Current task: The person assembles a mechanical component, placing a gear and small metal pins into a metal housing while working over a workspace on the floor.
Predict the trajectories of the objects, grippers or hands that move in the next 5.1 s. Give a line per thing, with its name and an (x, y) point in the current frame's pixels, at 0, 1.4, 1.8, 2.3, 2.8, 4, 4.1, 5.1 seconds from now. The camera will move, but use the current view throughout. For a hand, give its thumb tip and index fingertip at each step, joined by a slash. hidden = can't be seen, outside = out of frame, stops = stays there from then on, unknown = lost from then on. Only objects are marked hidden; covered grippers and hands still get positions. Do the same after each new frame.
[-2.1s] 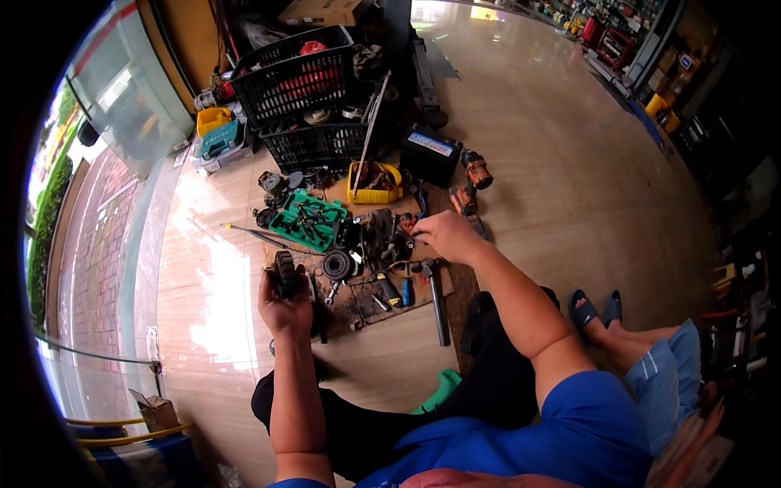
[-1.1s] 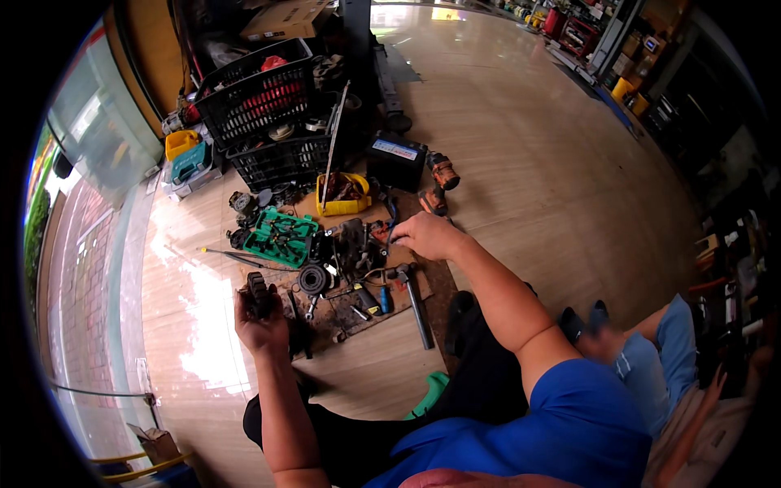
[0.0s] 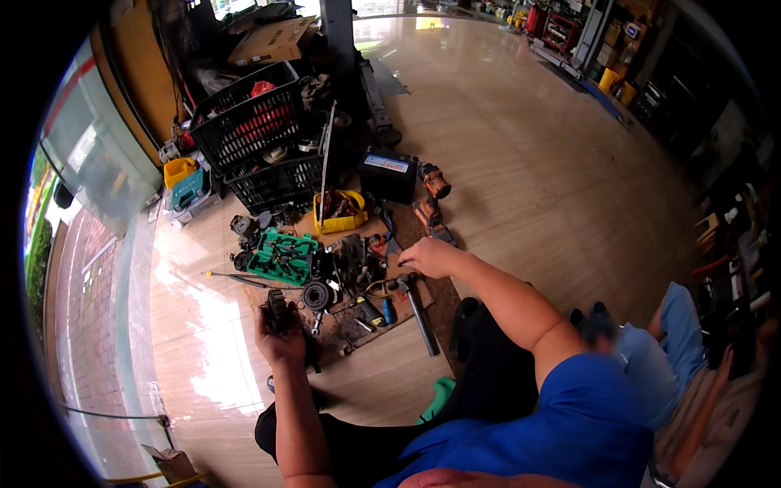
dark toothed metal rotor: (277, 311) (316, 323) (322, 323) (315, 325) (302, 324) (278, 332) (277, 333) (271, 336)
small dark metal pin: (402, 264) (439, 240) (451, 228) (478, 216) (478, 210) (481, 241) (481, 241) (479, 248)
left hand: (255, 311)/(266, 302) (303, 316)/(306, 312) (312, 317)/(311, 312) (303, 317)/(304, 314) (289, 319)/(291, 314) (263, 329)/(267, 323) (262, 330)/(265, 324) (256, 332)/(259, 326)
right hand: (409, 267)/(404, 265) (442, 245)/(434, 240) (452, 234)/(447, 230) (476, 223)/(473, 217) (475, 218)/(476, 213) (474, 235)/(480, 243) (475, 237)/(480, 243) (477, 248)/(480, 246)

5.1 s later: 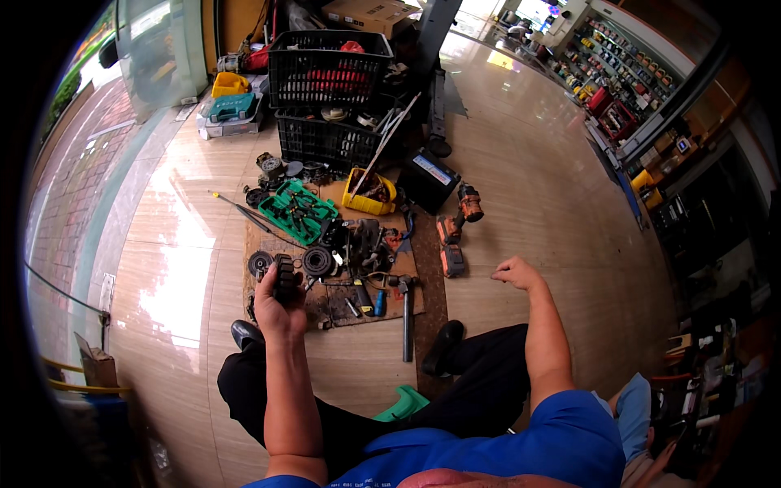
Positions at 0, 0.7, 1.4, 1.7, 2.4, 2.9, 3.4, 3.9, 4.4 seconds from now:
dark toothed metal rotor: (283, 277) (290, 276) (339, 282) (379, 291) (355, 285) (342, 284) (327, 287) (308, 291) (324, 281)
small dark metal pin: (495, 277) (534, 243) (404, 296) (404, 276) (458, 238) (481, 230) (512, 222) (518, 218) (549, 224)
left hand: (270, 267)/(275, 262) (277, 265)/(281, 262) (335, 275)/(331, 265) (382, 296)/(371, 276) (349, 282)/(343, 267) (336, 280)/(332, 267) (316, 279)/(316, 268) (301, 279)/(307, 267) (318, 273)/(315, 269)
right hand: (495, 276)/(497, 276) (531, 240)/(530, 241) (414, 275)/(401, 295) (408, 262)/(397, 274) (465, 225)/(458, 235) (492, 215)/(484, 224) (523, 211)/(514, 219) (531, 210)/(527, 214) (556, 219)/(550, 217)

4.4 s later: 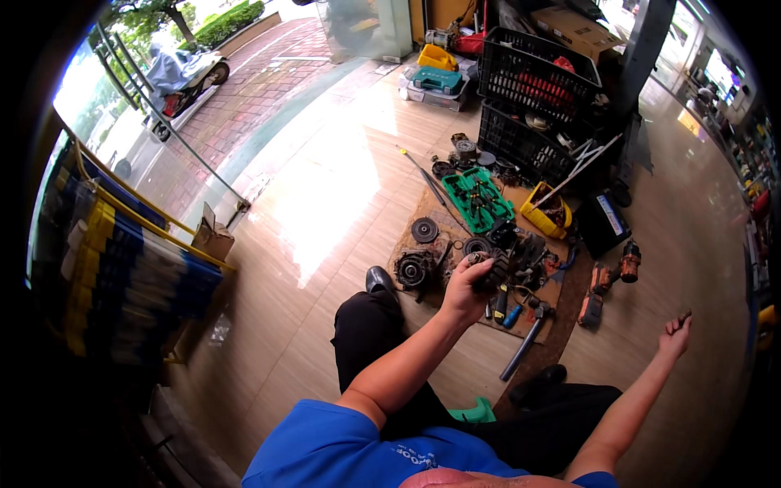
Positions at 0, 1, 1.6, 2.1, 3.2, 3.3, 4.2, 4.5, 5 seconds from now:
dark toothed metal rotor: (489, 270) (486, 269) (483, 265) (482, 265) (480, 264) (480, 264) (499, 283) (513, 295) (518, 301)
small dark metal pin: (683, 317) (684, 322) (685, 327) (686, 330) (687, 334) (687, 334) (576, 286) (534, 295) (537, 302)
left hand: (488, 260)/(486, 255) (484, 258)/(485, 251) (481, 257)/(483, 249) (481, 256)/(481, 249) (479, 255)/(481, 249) (481, 256)/(483, 251) (496, 275)/(501, 264) (509, 291)/(513, 275) (518, 303)/(520, 283)
right hand: (691, 315)/(687, 310) (690, 322)/(689, 314) (690, 325)/(689, 316) (691, 328)/(690, 321) (693, 333)/(691, 326) (691, 333)/(689, 326) (575, 294)/(580, 277) (535, 316)/(537, 293) (541, 311)/(540, 303)

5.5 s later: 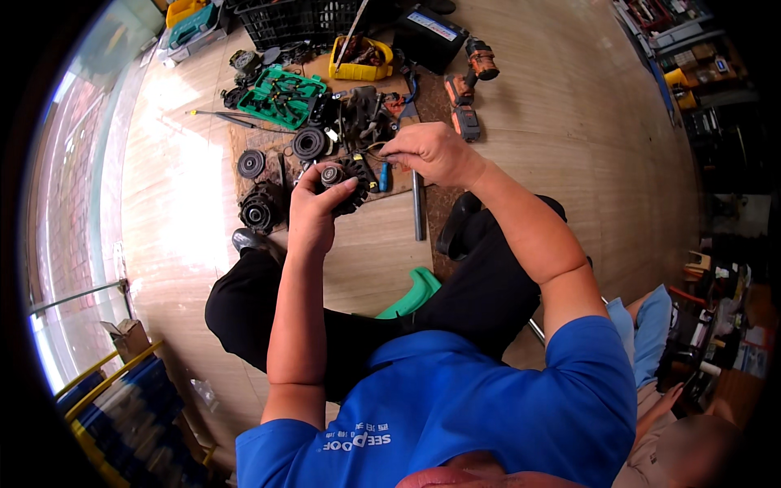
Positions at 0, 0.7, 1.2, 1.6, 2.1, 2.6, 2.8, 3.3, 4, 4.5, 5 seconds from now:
dark toothed metal rotor: (344, 187) (359, 197) (357, 197) (353, 195) (351, 194) (350, 193) (352, 189) stops
small dark metal pin: (382, 156) (374, 188) (377, 180) (381, 169) (385, 165) (390, 157) (396, 159) (402, 159) (421, 153) (432, 143) (432, 148)
left hand: (351, 181)/(342, 167) (367, 194)/(359, 181) (367, 196)/(358, 184) (364, 191)/(356, 181) (363, 191)/(355, 179) (361, 190)/(353, 180) (362, 189)/(354, 179) (361, 189)/(354, 176) (354, 186)/(347, 175) (354, 186)/(347, 175) (361, 185)/(353, 174)
right hand: (393, 160)/(385, 152) (386, 194)/(378, 187) (395, 182)/(387, 185) (398, 173)/(392, 173) (406, 167)/(395, 167) (414, 162)/(397, 161) (417, 164)/(405, 161) (420, 162)/(408, 161) (433, 156)/(427, 152) (441, 148)/(434, 141) (436, 153)/(432, 146)

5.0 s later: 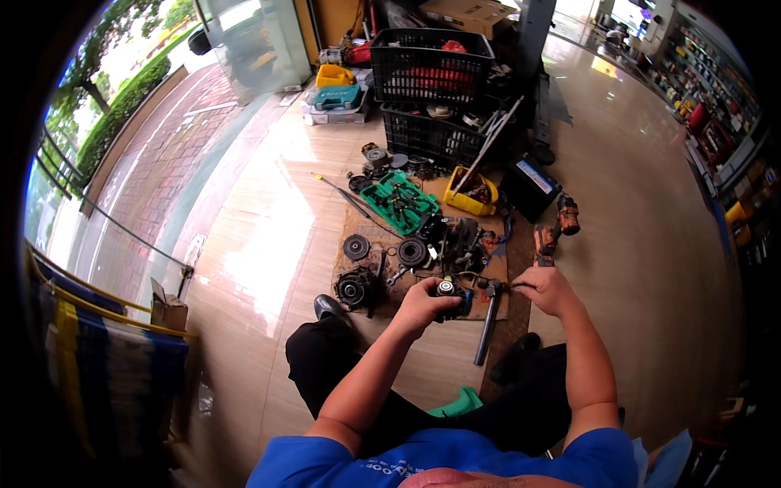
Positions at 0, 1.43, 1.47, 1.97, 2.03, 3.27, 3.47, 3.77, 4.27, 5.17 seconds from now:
dark toothed metal rotor: (448, 296) (453, 298) (453, 298) (454, 295) (453, 295) (458, 298) (460, 305) (461, 306) (438, 288) (450, 294)
small dark metal pin: (517, 285) (511, 297) (511, 296) (518, 293) (521, 287) (514, 299) (493, 305) (488, 309) (479, 314) (471, 308)
left hand: (459, 300)/(454, 289) (463, 301)/(458, 290) (463, 301)/(458, 289) (464, 299)/(460, 288) (463, 298)/(460, 288) (468, 303)/(462, 291) (469, 309)/(461, 297) (469, 309)/(460, 297) (446, 279)/(438, 274) (446, 289)/(445, 281)
right hand: (519, 290)/(518, 285) (519, 301)/(510, 296) (519, 301)/(510, 296) (524, 295)/(517, 291) (526, 291)/(521, 286) (520, 309)/(514, 299) (501, 314)/(494, 305) (492, 315)/(487, 309) (484, 320)/(479, 314) (466, 321)/(460, 308)

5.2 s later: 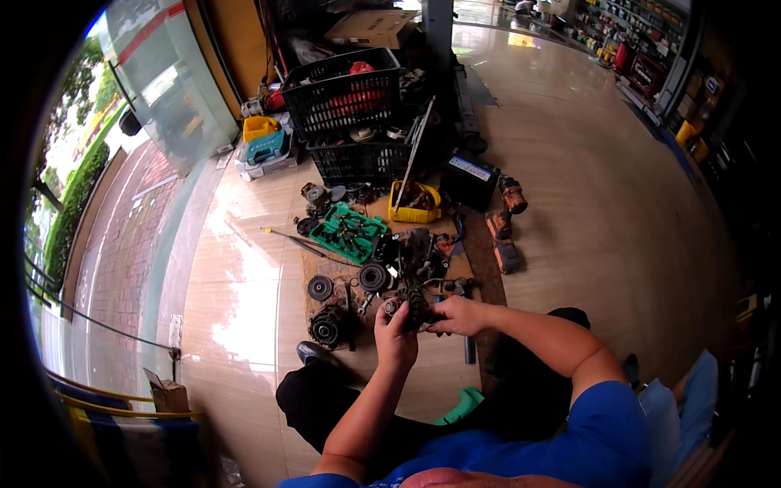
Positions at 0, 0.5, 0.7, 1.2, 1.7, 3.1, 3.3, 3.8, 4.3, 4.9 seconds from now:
dark toothed metal rotor: (408, 310) (398, 306) (395, 304) (387, 306) (380, 306) (374, 305) (372, 306) (370, 304) (368, 305) (380, 300)
small dark metal pin: (433, 316) (424, 310) (420, 306) (423, 305) (423, 295) (445, 291) (449, 283) (466, 275) (471, 274) (493, 264)
left hand: (402, 306)/(399, 298) (388, 303)/(394, 295) (379, 302)/(390, 294) (371, 300)/(380, 291) (360, 298)/(373, 290) (358, 297)/(369, 291) (354, 297)/(364, 291) (352, 298)/(363, 289) (351, 298)/(360, 288) (366, 291)/(371, 282)
right hand: (432, 330)/(424, 320) (426, 320)/(417, 321) (424, 313)/(415, 313) (426, 311)/(417, 313) (427, 303)/(423, 299) (455, 298)/(449, 293) (461, 290)/(454, 285) (472, 278)/(466, 274) (479, 274)/(472, 271) (500, 267)/(494, 262)

